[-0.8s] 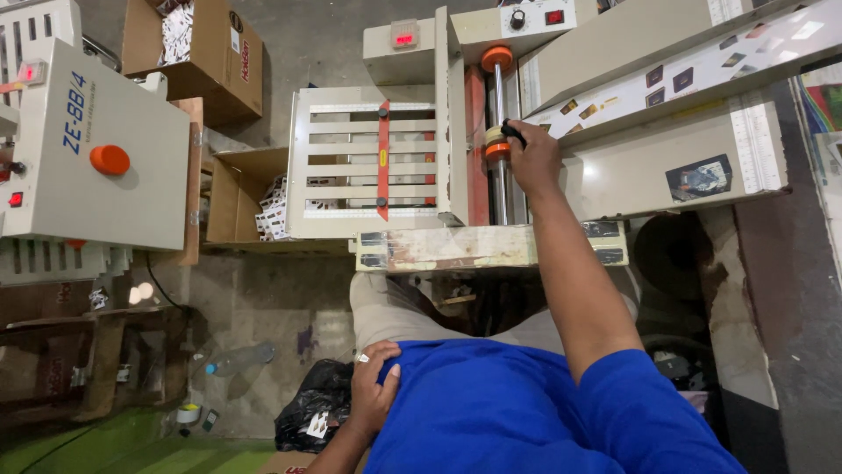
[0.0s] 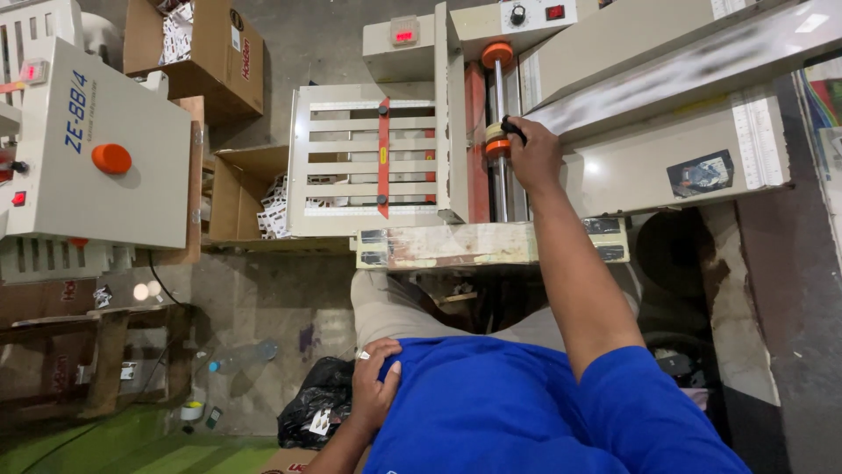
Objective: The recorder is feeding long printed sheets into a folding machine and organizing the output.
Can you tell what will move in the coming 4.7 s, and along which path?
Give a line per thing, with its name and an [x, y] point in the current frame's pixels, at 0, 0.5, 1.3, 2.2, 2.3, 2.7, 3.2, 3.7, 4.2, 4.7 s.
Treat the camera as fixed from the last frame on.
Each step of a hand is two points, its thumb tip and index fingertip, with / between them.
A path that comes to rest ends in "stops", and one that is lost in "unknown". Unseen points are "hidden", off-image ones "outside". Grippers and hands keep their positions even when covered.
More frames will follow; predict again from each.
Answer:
long printed paper sheets: [678, 76] [678, 77] [654, 78] [606, 114] [597, 120] [580, 126] hidden hidden hidden hidden
left hand: [399, 367]/[401, 352] [399, 365]/[402, 352] [411, 330]/[406, 314] [451, 242]/[440, 240] [451, 244]/[442, 240] [450, 240]/[445, 239] [447, 237]/[439, 238] [455, 239]/[453, 241] stops
right hand: [515, 139]/[511, 120] [516, 138]/[511, 121] [509, 136]/[508, 122] [523, 149]/[518, 132] [523, 147]/[517, 131] [528, 144]/[523, 131] [531, 139]/[525, 122] [544, 134]/[538, 118] [548, 123]/[543, 108] [542, 130]/[539, 115]

